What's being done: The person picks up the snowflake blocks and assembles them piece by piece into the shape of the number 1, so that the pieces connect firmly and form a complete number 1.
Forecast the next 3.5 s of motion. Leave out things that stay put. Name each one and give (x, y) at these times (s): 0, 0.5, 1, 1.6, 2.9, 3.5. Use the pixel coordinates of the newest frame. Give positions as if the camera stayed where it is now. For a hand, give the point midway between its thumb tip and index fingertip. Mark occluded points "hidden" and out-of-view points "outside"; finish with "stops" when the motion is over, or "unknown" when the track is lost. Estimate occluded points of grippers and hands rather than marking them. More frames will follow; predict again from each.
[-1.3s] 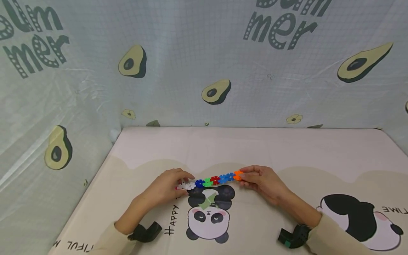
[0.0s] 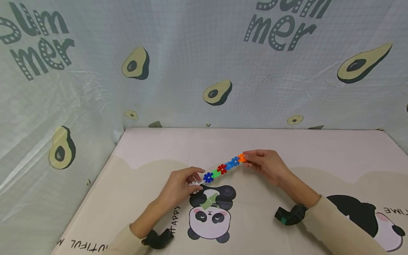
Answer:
chain of colorful snowflake blocks: (216, 174) (224, 168) (230, 168) (235, 171) stops
left hand: (201, 180) (211, 176) (222, 175) (232, 177) stops
right hand: (242, 155) (244, 143) (240, 139) (236, 142) (235, 142) (231, 142)

